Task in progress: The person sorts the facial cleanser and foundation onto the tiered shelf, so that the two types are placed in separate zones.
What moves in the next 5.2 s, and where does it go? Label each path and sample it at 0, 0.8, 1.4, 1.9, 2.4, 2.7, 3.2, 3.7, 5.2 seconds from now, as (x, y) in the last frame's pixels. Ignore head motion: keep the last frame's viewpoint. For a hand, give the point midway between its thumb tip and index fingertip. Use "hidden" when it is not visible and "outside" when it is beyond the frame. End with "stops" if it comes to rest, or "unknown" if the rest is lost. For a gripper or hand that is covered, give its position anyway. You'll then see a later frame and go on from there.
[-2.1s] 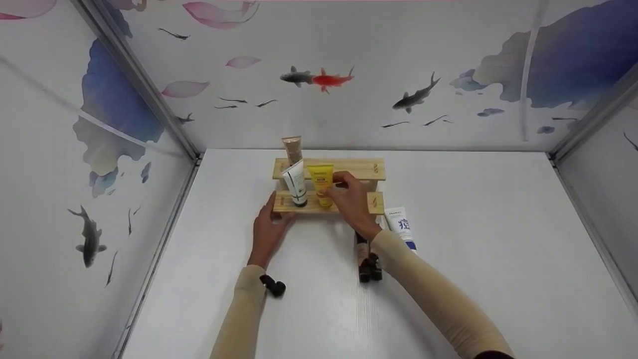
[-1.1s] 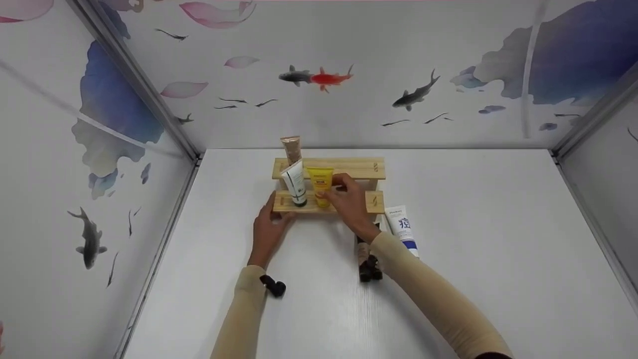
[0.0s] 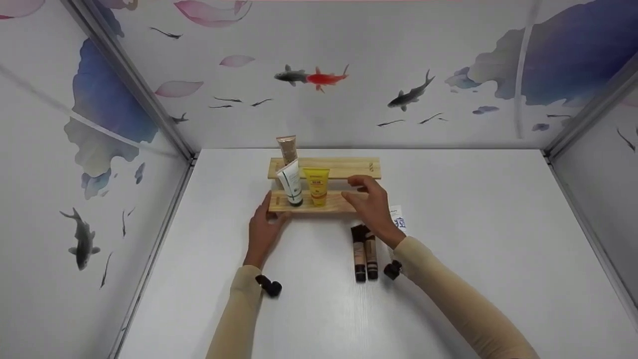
white and blue cleanser tube: (398, 220) (398, 220) (398, 220) (398, 220) (398, 220) (400, 234) stops
right hand: (349, 187) (378, 184) (394, 190) (403, 201) (405, 215) (404, 221) (405, 226) (404, 226) (400, 235)

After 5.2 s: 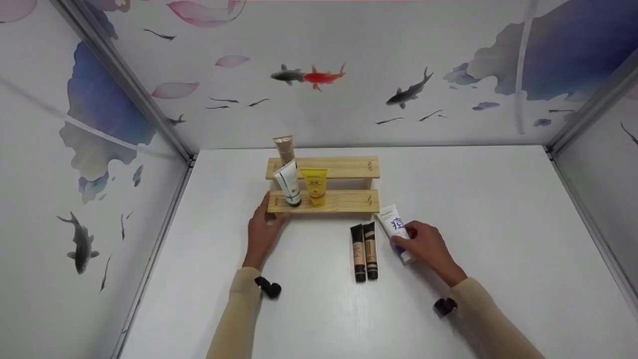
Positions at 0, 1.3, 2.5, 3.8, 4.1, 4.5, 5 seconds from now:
white and blue cleanser tube: (396, 232) (413, 225) (428, 209) (435, 201) (434, 201) (433, 198) (432, 195)
right hand: (400, 234) (419, 227) (432, 213) (437, 205) (435, 205) (435, 203) (434, 200)

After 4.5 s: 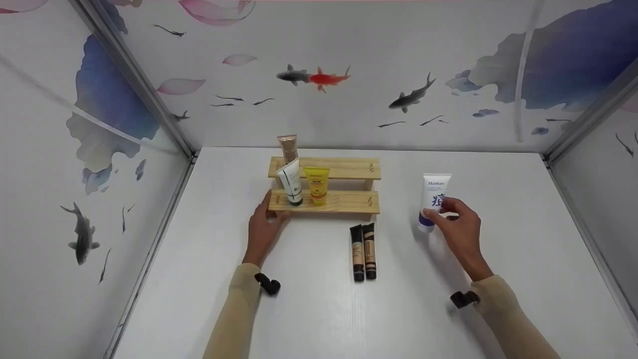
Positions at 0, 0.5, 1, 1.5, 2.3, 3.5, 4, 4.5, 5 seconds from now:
white and blue cleanser tube: (433, 200) (432, 197) (430, 194) (424, 193) (409, 192) (389, 186) (384, 187) (379, 188) (370, 189)
right hand: (434, 206) (434, 202) (432, 200) (427, 199) (411, 197) (392, 192) (387, 192) (381, 193) (373, 193)

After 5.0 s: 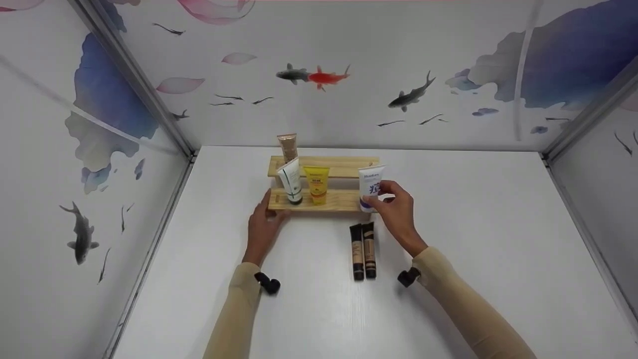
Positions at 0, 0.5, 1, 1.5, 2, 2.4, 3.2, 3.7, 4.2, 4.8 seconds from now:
white and blue cleanser tube: (370, 187) (358, 186) (349, 185) (345, 184) stops
right hand: (372, 192) (361, 190) (354, 187) (349, 187) (347, 187) (348, 188) (368, 198) (374, 218) (374, 233) (372, 246)

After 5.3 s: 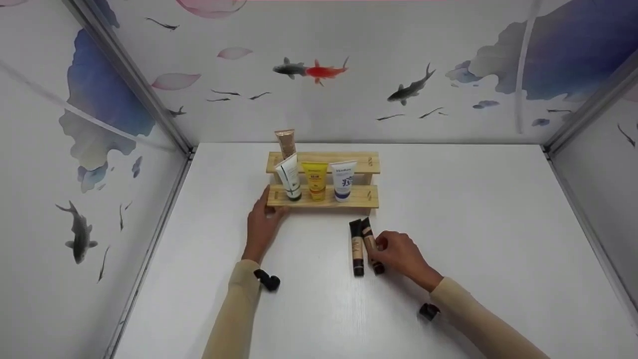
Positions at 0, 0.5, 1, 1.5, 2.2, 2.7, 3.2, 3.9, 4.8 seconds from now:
black and tan foundation tube: (372, 245) (380, 243) (407, 210) (413, 182) (394, 152) (369, 141) (345, 145) (333, 149) (334, 147)
right hand: (376, 249) (385, 248) (411, 216) (416, 190) (396, 161) (371, 150) (347, 152) (340, 151) (374, 184)

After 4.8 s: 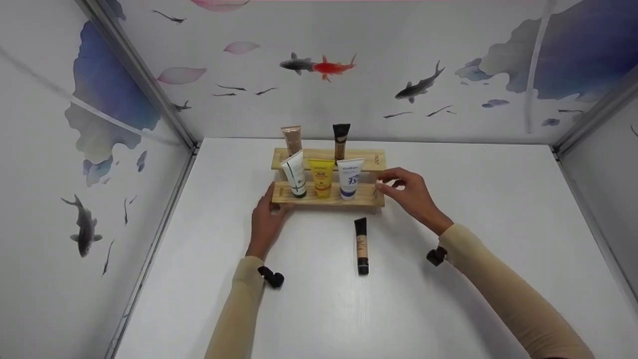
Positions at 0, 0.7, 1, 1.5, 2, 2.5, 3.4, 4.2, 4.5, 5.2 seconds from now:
black and beige foundation tube: (362, 245) (362, 245) (362, 245) (356, 243) (356, 245) (374, 238) (405, 177) (384, 143) (373, 143) (371, 143)
right hand: (381, 182) (374, 233) (369, 242) (363, 245) (363, 249) (381, 244) (409, 183) (388, 149) (378, 148) (374, 148)

